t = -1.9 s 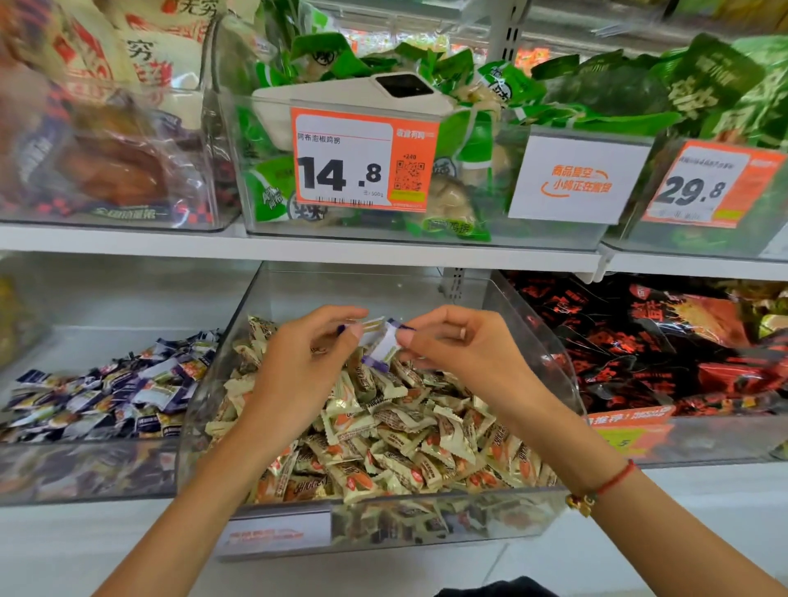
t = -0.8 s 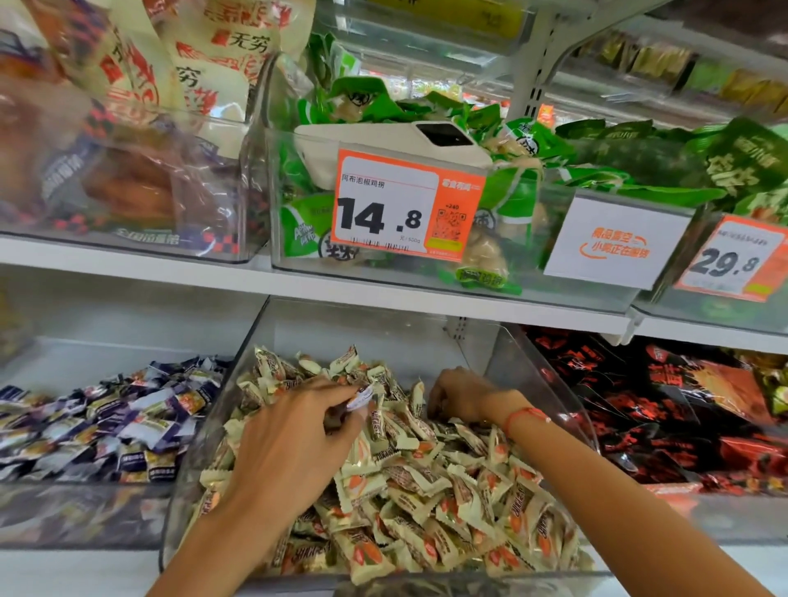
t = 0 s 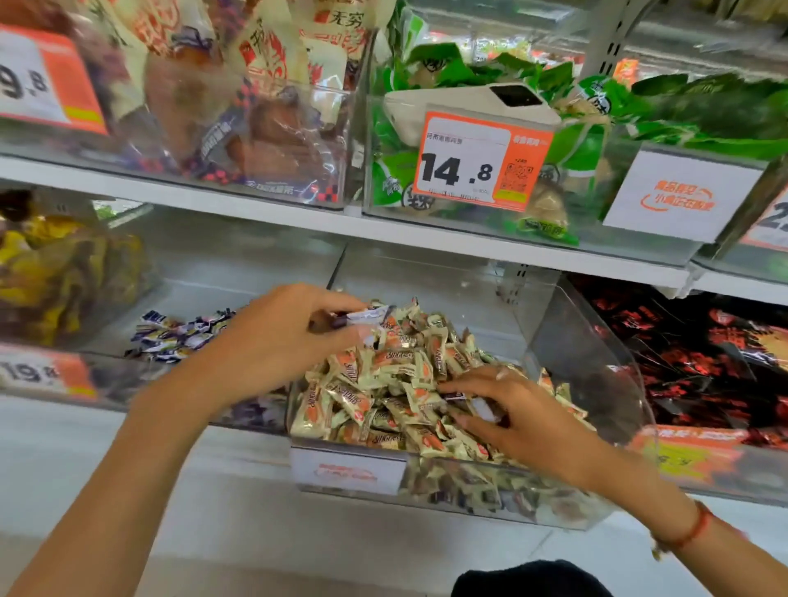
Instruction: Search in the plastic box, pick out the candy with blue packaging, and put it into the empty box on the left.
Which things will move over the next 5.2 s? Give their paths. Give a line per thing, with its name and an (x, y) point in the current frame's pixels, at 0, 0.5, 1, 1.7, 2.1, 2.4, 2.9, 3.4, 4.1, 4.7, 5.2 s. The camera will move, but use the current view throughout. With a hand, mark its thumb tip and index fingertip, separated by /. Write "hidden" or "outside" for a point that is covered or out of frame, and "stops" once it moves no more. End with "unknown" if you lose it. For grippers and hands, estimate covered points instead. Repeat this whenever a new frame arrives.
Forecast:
blue and white wrapped candy: (364, 316) (241, 292) (210, 275) hidden hidden hidden hidden hidden hidden hidden hidden
blue and white wrapped candy: (475, 406) (406, 320) hidden hidden hidden hidden hidden hidden hidden hidden hidden
blue and white wrapped candy: hidden hidden hidden hidden hidden hidden hidden hidden (498, 312) (402, 321) (396, 319)
left hand: (374, 331)/(382, 307) (252, 301)/(260, 284) (211, 276)/(215, 261) (452, 334)/(467, 301) (453, 362)/(466, 341) (448, 339)/(458, 321) (453, 348)/(458, 341) (445, 346)/(445, 341) (505, 302)/(517, 297) (409, 314)/(419, 312) (420, 313)/(412, 309)
right hand: (450, 416)/(430, 387) (404, 329)/(384, 314) (267, 294)/(240, 284) (509, 354)/(484, 340) (446, 330)/(451, 323) (442, 344)/(425, 320) (503, 360)/(474, 363) (463, 358)/(467, 352) (496, 300)/(491, 301) (467, 348)/(452, 340) (436, 315)/(432, 312)

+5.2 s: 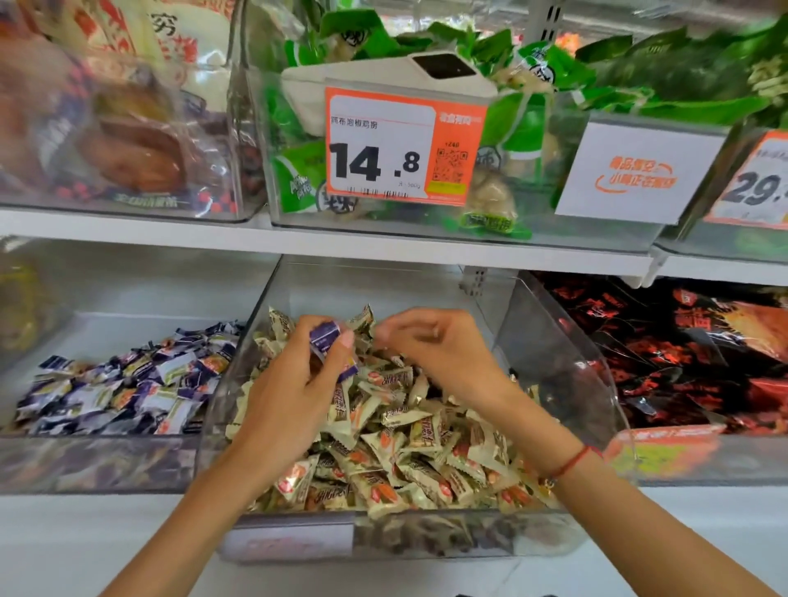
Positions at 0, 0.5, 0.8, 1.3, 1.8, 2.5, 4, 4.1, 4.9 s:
blue and white wrapped candy: (331, 347) (335, 351) (336, 349) (338, 351) (347, 342) (361, 350) hidden hidden hidden
left hand: (357, 338)/(351, 332) (363, 352)/(358, 332) (364, 356)/(357, 336) (368, 358)/(363, 342) (377, 348)/(369, 329) (396, 352)/(395, 310) (386, 368)/(394, 366) (383, 368)/(393, 369) (395, 359)/(399, 347)
right hand: (380, 335)/(374, 332) (419, 340)/(432, 336) (448, 331)/(435, 320) (403, 370)/(396, 355) (442, 383)/(411, 361) (388, 353)/(372, 332) (428, 395)/(407, 378) (451, 373)/(425, 357) (426, 341)/(424, 348)

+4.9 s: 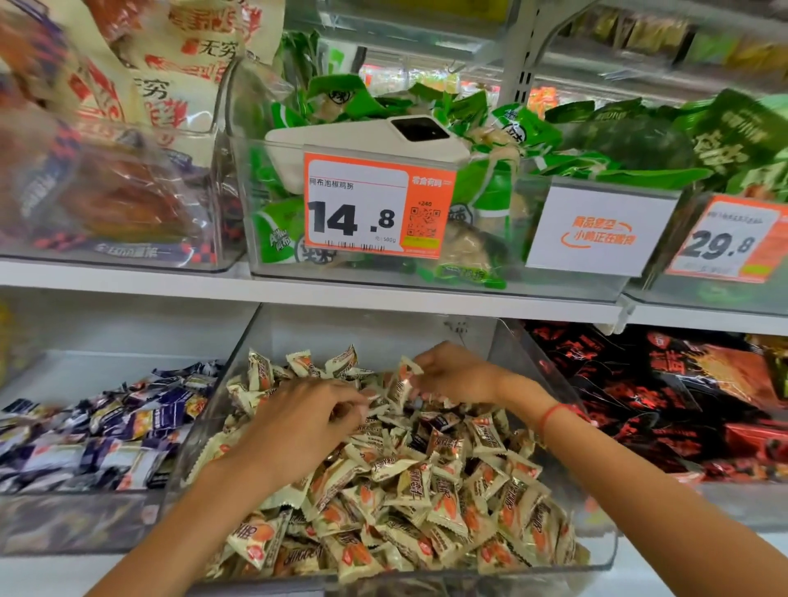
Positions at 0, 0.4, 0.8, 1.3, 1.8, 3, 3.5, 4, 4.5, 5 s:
blue and white wrapped candy: hidden hidden (392, 374) (351, 389) (348, 388) (343, 395) (340, 393) (332, 378) (332, 381) (334, 387)
blue and white wrapped candy: hidden hidden hidden hidden (394, 376) (379, 392) hidden hidden hidden hidden
blue and white wrapped candy: hidden hidden hidden hidden hidden (468, 451) (386, 397) (351, 369) (353, 375) (358, 380)
beige wrapped candy: (401, 382) (348, 369) hidden hidden hidden hidden hidden hidden hidden hidden
left hand: (374, 403)/(380, 390) (367, 371)/(358, 352) (390, 375)/(382, 339) (368, 390)/(378, 384) (362, 382)/(371, 375) (378, 391)/(381, 389) (372, 387)/(380, 384) (361, 379)/(363, 365) (366, 387)/(368, 352) (370, 391)/(368, 357)
right hand: (408, 382)/(406, 389) (409, 401)/(394, 395) (397, 391)/(392, 379) (422, 441)/(415, 427) (407, 379)/(399, 368) (471, 437)/(452, 423) (398, 389)/(398, 385) (420, 355)/(411, 353) (395, 396)/(399, 382) (412, 409)/(424, 407)

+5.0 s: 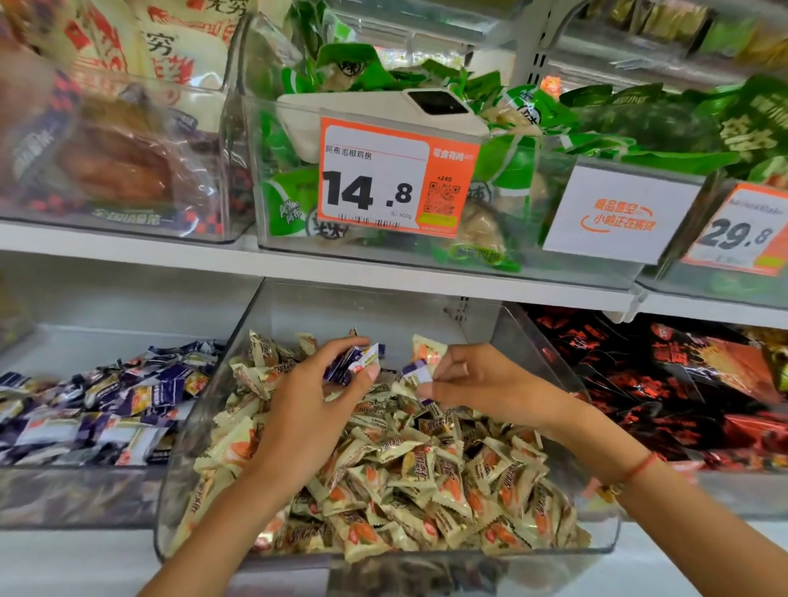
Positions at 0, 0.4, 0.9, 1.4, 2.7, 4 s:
blue and white wrapped candy: (340, 367) (344, 367) (341, 350) hidden hidden hidden
blue and white wrapped candy: (417, 375) (452, 377) (360, 367) (347, 371) (303, 356) hidden
left hand: (377, 372)/(375, 338) (380, 374)/(380, 341) (377, 364)/(374, 333) (382, 365)/(378, 362) (349, 354)/(341, 348) (146, 366)/(128, 331)
right hand: (417, 392)/(430, 390) (453, 390)/(458, 380) (379, 367)/(369, 363) (413, 352)/(401, 347) (415, 414)/(410, 383) (259, 398)/(222, 348)

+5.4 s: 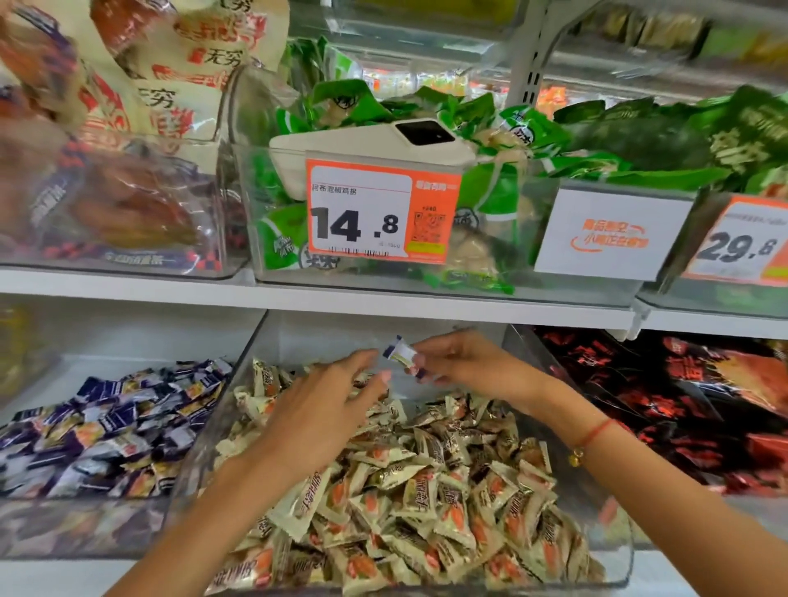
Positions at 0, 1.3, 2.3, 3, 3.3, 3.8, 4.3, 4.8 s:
blue and white wrapped candy: (404, 357) (341, 392) (339, 379) hidden hidden hidden hidden hidden
left hand: (398, 373)/(394, 342) (346, 402)/(341, 381) (341, 380)/(347, 354) (145, 404)/(151, 369) (157, 395)/(162, 387) (445, 445)/(443, 411) (391, 367)/(391, 362) (401, 430)/(402, 412)
right hand: (412, 360)/(400, 358) (402, 379)/(387, 355) (403, 399)/(399, 389) (268, 515)/(253, 442) (346, 444)/(325, 411) (525, 413)/(493, 384) (528, 410)/(484, 392) (531, 407)/(490, 393)

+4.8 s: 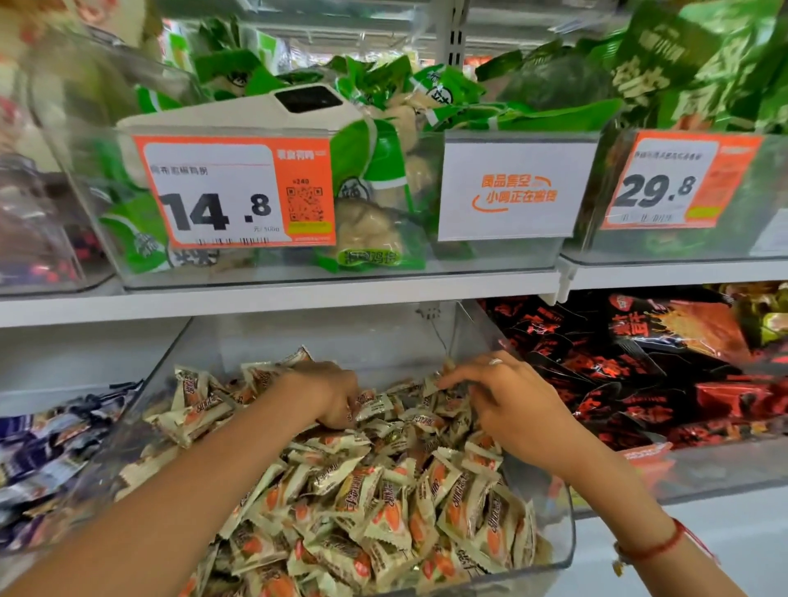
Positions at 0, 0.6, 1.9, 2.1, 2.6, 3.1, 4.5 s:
left hand: (352, 426)/(355, 406) (337, 361)/(330, 350) (65, 476)/(76, 438) (38, 384)/(65, 358) (470, 519)/(500, 459) (380, 397)/(368, 354) (348, 366)/(364, 354)
right hand: (475, 385)/(433, 375) (461, 385)/(432, 380) (181, 461)/(176, 405) (274, 436)/(254, 416) (510, 399)/(466, 374) (513, 402)/(460, 377) (414, 383)/(411, 373)

